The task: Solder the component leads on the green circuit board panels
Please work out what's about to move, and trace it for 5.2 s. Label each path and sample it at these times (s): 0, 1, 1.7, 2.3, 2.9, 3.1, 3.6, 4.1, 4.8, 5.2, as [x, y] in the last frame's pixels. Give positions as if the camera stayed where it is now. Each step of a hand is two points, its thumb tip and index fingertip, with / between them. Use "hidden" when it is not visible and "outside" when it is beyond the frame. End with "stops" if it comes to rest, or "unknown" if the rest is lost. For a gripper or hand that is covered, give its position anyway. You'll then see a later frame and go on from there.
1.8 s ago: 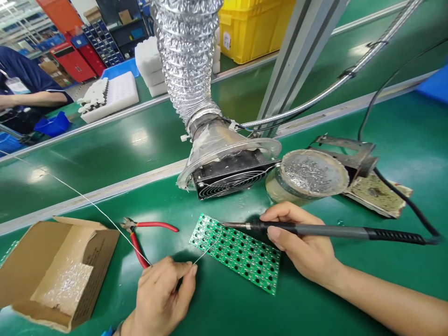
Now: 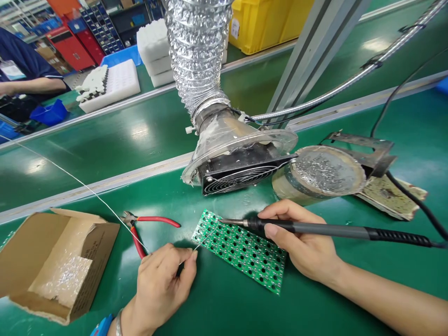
soldering iron: [315, 229] [308, 227] [304, 218] [300, 219] [299, 213] [295, 211] [291, 211] [293, 212] [285, 212] [286, 212]
solder wire: [139, 241] [138, 237] [134, 235] [137, 232] [132, 235] [132, 235] [132, 234] stops
left hand: [190, 252]/[191, 261] [191, 250]/[190, 259] [186, 245]/[187, 254] [188, 241]/[188, 248] [181, 243]/[183, 247] [181, 242]/[183, 246] [182, 243]/[184, 245] [183, 240]/[184, 243] [184, 237]/[186, 239] [182, 236]/[184, 239]
right hand: [263, 223]/[262, 221] [258, 223]/[257, 221] [256, 214]/[253, 212] [253, 217]/[252, 215] [250, 213]/[250, 210] [248, 214]/[247, 211] [245, 215]/[244, 213] [247, 214]/[246, 211] [240, 215]/[238, 210] [241, 215]/[239, 210]

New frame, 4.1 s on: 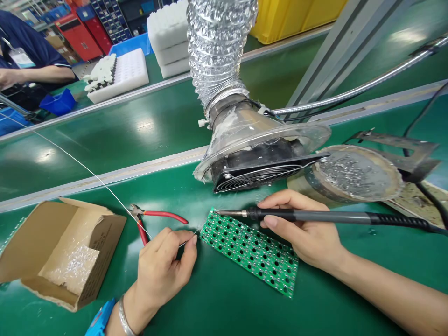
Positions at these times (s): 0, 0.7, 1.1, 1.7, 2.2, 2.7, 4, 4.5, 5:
soldering iron: [315, 216] [305, 215] [307, 215] [317, 217] [375, 240] outside outside outside outside
solder wire: [141, 228] [143, 224] [141, 225] [139, 225] [127, 217] [117, 197] stops
green circuit board panel: [250, 252] [250, 252] [250, 252] [250, 252] [250, 252] [251, 258] [244, 271] [252, 268] [252, 276]
left hand: [191, 236]/[192, 240] [192, 233]/[194, 235] [190, 233]/[192, 235] [187, 233]/[189, 234] [189, 247]/[181, 222] [213, 255]/[226, 216] [215, 258]/[218, 219] [213, 254]/[213, 217] [214, 256]/[215, 220]
right hand: [261, 215]/[261, 211] [253, 215]/[251, 210] [254, 215]/[251, 210] [263, 216]/[261, 210] [309, 227]/[308, 214] [422, 211]/[427, 195] [429, 212]/[437, 194] outside outside

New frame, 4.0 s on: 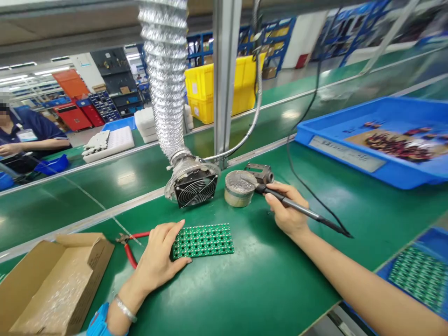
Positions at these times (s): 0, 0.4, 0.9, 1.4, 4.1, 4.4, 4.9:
soldering iron: [294, 205] [347, 189] [313, 182] [297, 178] hidden hidden hidden
green circuit board panel: [202, 241] [205, 237] [205, 237] [208, 240] outside stops
green circuit board panel: hidden hidden hidden hidden outside outside [69, 330]
left hand: [191, 252]/[187, 218] [190, 252]/[184, 218] [191, 253]/[186, 220] [192, 255]/[188, 223] outside outside outside
right hand: [273, 193]/[274, 185] [327, 174]/[320, 179] [298, 171]/[295, 176] [276, 175]/[276, 173] [119, 328]/[108, 309] [88, 293]/[74, 298] [143, 275]/[131, 283]

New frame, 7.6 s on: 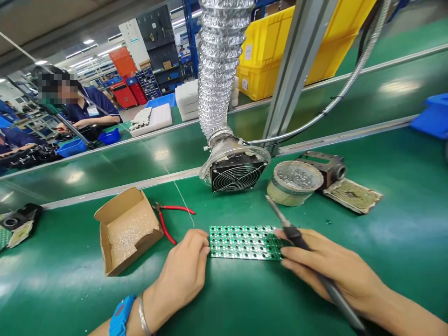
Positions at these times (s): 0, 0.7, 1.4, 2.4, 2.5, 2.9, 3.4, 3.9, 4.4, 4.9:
soldering iron: hidden [238, 258] [259, 241] [244, 229] [244, 228] [231, 224] [255, 222] [271, 226] [256, 227] [251, 228]
solder wire: [186, 205] [179, 220] [168, 223] [170, 221] [170, 220] [164, 217] [161, 223] [155, 226] stops
green circuit board panel: [245, 243] [233, 229] [234, 252] [237, 262] stops
left hand: [201, 245]/[205, 247] [208, 261]/[214, 264] [200, 243]/[204, 246] [205, 250]/[210, 251] [206, 249]/[211, 249] [203, 250]/[208, 248] [202, 254]/[202, 266] [182, 242]/[182, 249] stops

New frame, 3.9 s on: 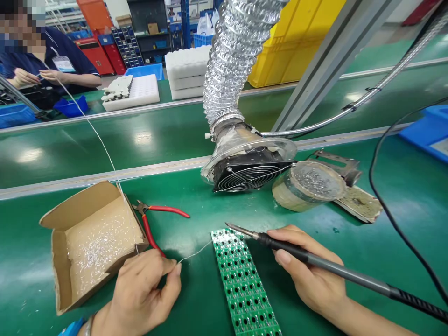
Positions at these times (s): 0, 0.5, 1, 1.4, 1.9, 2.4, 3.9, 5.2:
soldering iron: [322, 262] [305, 265] [298, 266] [299, 268] [307, 265] [323, 267] [332, 265] [350, 269]
solder wire: [135, 243] [131, 239] [131, 241] [136, 236] [143, 232] [148, 228] [170, 214] [180, 211]
left hand: [174, 263]/[174, 275] [170, 262]/[169, 271] [171, 262]/[171, 272] [177, 259]/[177, 269] [184, 257]/[184, 267] [190, 255]/[189, 267] [212, 245]/[209, 256] [221, 240]/[217, 251]
right hand: [277, 249]/[268, 236] [256, 249]/[255, 244] [252, 251]/[251, 245] [252, 252]/[251, 247] [261, 249]/[259, 245] [271, 248]/[270, 245] [278, 245]/[277, 242] [290, 248]/[291, 245]

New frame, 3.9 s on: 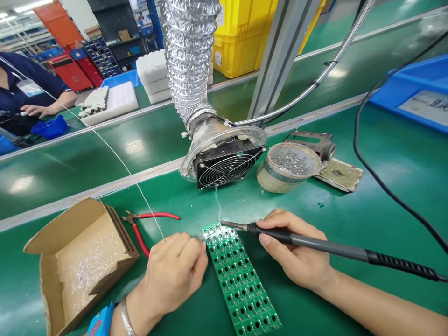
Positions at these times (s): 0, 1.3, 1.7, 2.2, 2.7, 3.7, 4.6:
soldering iron: [311, 243] [328, 244] [336, 248] [330, 252] [326, 253] [314, 255] [313, 259]
solder wire: [155, 221] [167, 216] [159, 224] [161, 227] [164, 226] [162, 227] [157, 227]
left hand: [200, 244]/[200, 256] [210, 238]/[207, 249] [204, 252]/[206, 254] [204, 253]/[204, 259] [207, 249]/[206, 258] [206, 250]/[202, 261] [202, 249]/[199, 259]
right hand: [263, 232]/[261, 230] [275, 233]/[273, 230] [283, 235]/[281, 231] [276, 240]/[274, 236] [273, 239]/[271, 236] [266, 243]/[264, 238] [265, 246]/[263, 241]

